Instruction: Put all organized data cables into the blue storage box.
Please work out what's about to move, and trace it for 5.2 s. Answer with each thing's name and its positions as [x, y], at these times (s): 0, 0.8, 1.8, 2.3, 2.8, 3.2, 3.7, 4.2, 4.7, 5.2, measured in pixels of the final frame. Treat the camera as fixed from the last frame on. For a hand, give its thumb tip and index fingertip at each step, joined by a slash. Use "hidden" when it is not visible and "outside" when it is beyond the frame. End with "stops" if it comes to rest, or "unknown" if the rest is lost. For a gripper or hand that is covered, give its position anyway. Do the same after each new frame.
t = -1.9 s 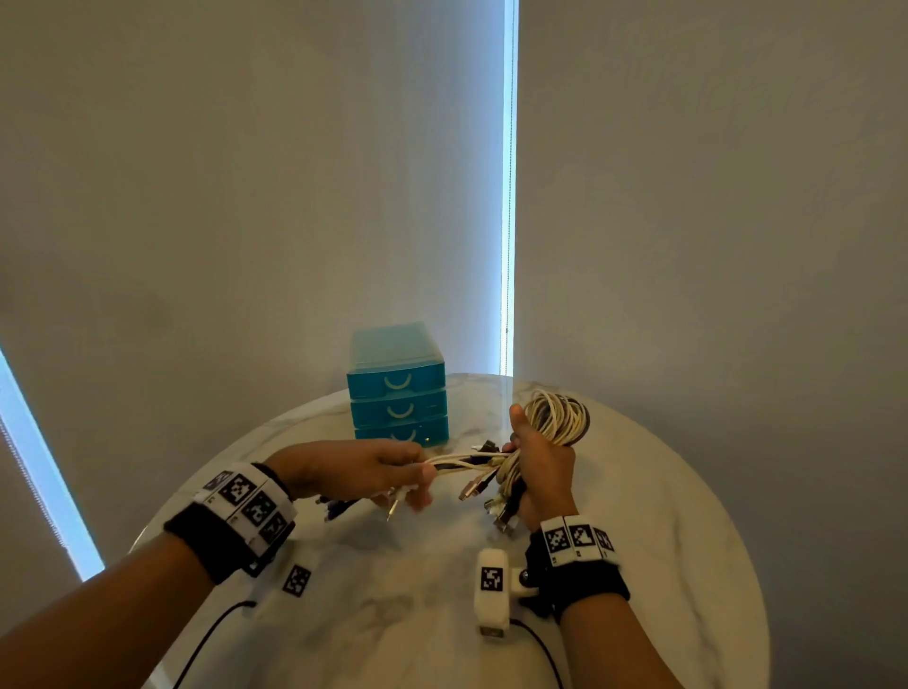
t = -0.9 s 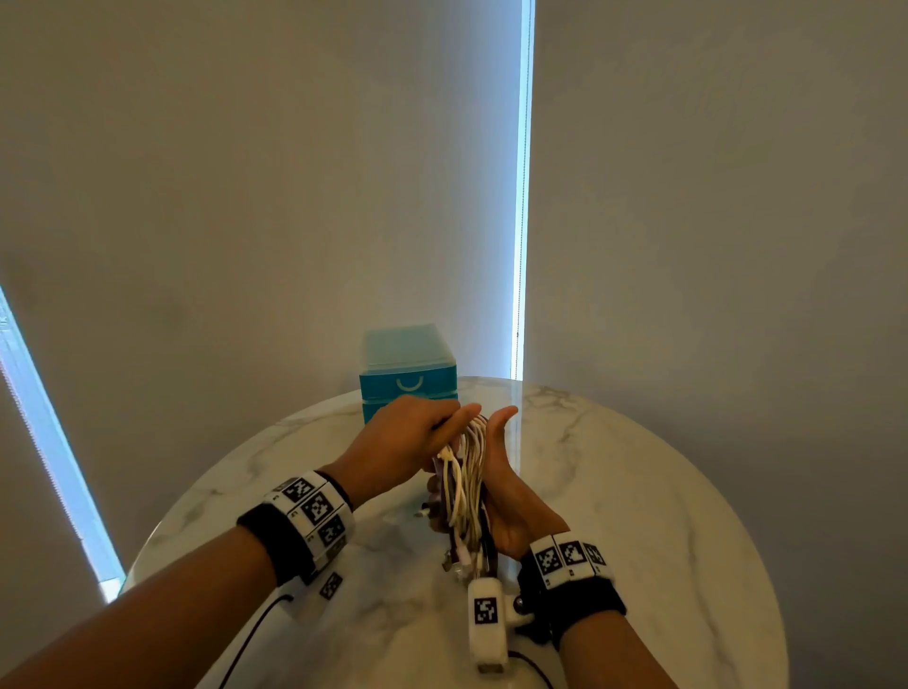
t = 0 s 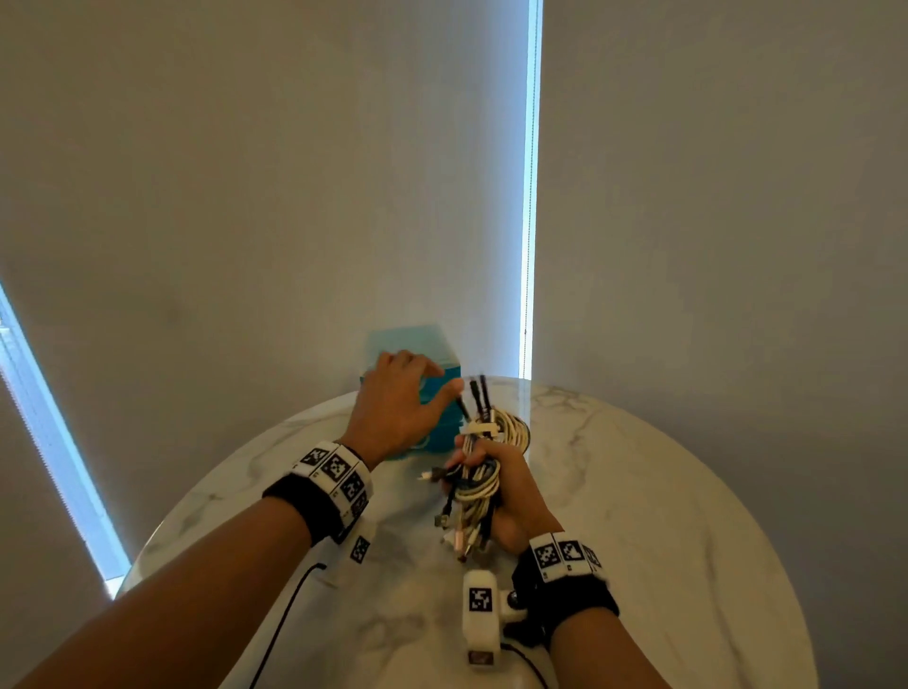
bundle of white and black data cables: [480, 462] [481, 446] [498, 429] [456, 332] [412, 414] [404, 404] [413, 411] [418, 415] [406, 412] [411, 420]
blue plastic storage box drawer: [423, 378] [441, 397] [421, 428] [410, 426] [395, 435] [398, 433] [403, 434] [410, 437] [399, 439] [408, 435]
left hand: [459, 383]/[440, 381] [437, 395]/[414, 420] [371, 388]/[393, 393] [365, 402]/[399, 403] [363, 397]/[394, 396] [364, 398]/[395, 401] [376, 401]/[399, 399] [377, 401]/[396, 396] stops
right hand: [463, 464]/[453, 445] [462, 443]/[452, 421] [470, 429]/[456, 431] [438, 344]/[462, 326] [364, 416]/[402, 402] [378, 375]/[411, 393] [396, 373]/[421, 388] [383, 377]/[408, 381] [382, 399]/[411, 382] [394, 392]/[413, 388]

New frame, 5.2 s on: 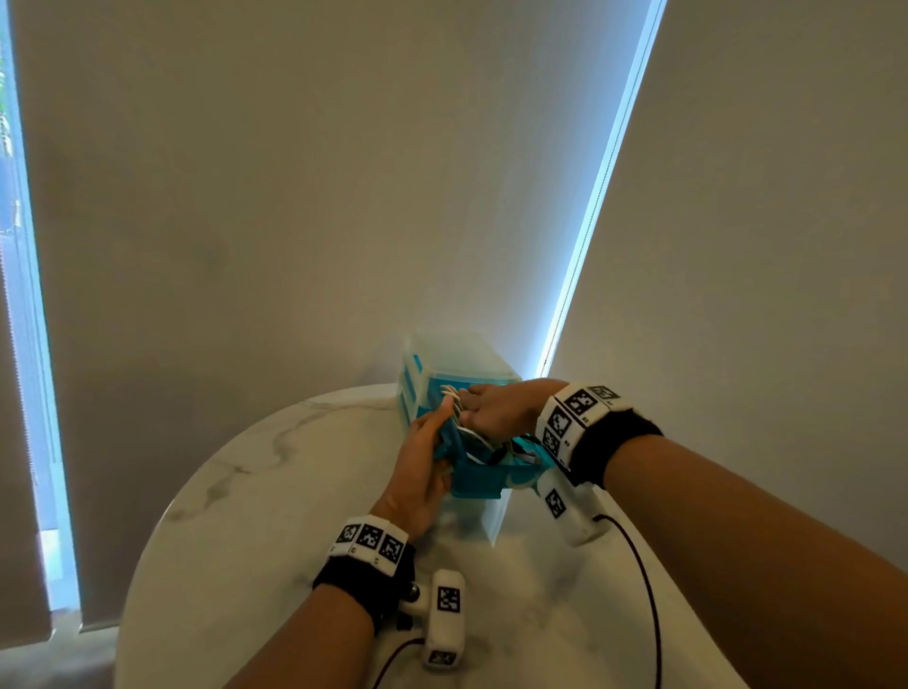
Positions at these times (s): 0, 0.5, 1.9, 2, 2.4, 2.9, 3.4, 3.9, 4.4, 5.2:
bundle of white and black data cables: [475, 432] [475, 428] [467, 417] [470, 417] [479, 410] [483, 407] [479, 408] [484, 400] [461, 389] [483, 394]
blue plastic storage box drawer: [488, 449] [489, 450] [492, 438] [492, 440] [499, 441] [484, 430] [482, 431] [480, 418] [464, 412] [473, 413]
left hand: [453, 401]/[462, 401] [457, 402]/[462, 400] [442, 393]/[459, 402] [451, 392]/[461, 406] [454, 397]/[456, 410] [465, 360]/[462, 352] [469, 352]/[455, 355] [478, 359]/[478, 351] [474, 370]/[477, 359] [486, 412]/[482, 360]
right hand: [468, 400]/[478, 399] [457, 401]/[455, 383] [465, 403]/[459, 397] [490, 406]/[477, 402] [464, 449]/[459, 394] [474, 465]/[474, 399] [476, 451]/[468, 406] [484, 433]/[473, 394] [465, 412]/[465, 390] [493, 405]/[501, 391]

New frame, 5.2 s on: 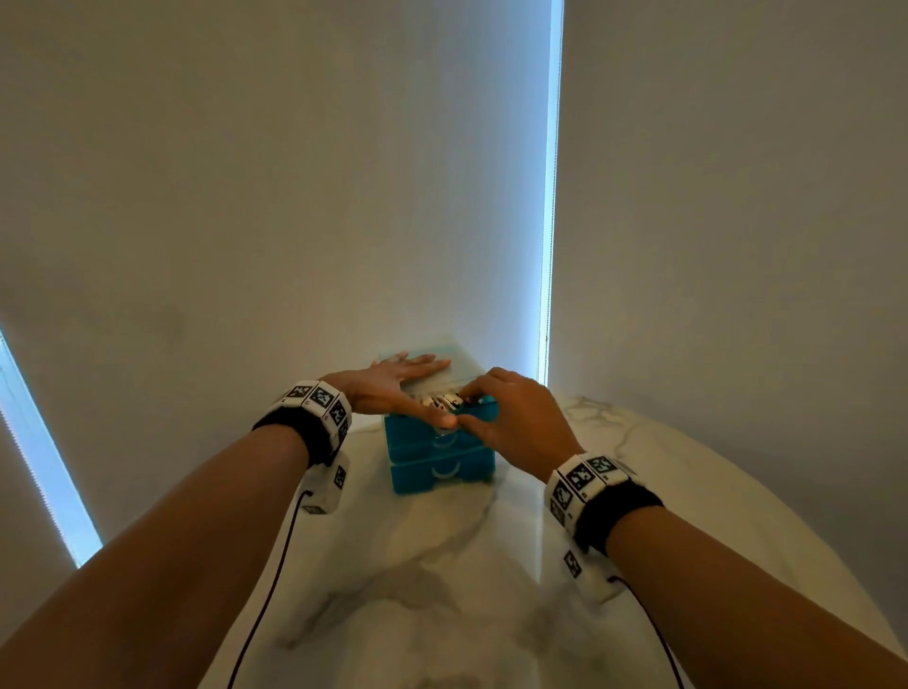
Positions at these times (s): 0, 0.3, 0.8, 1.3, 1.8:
left hand: [448, 422]/[448, 362] [435, 437]/[444, 361] [435, 416]/[445, 359] [437, 419]/[442, 357] [432, 438]/[440, 357]
right hand: [456, 412]/[464, 394] [455, 433]/[435, 398] [515, 368]/[496, 364] [447, 418]/[448, 400] [456, 428]/[448, 389]

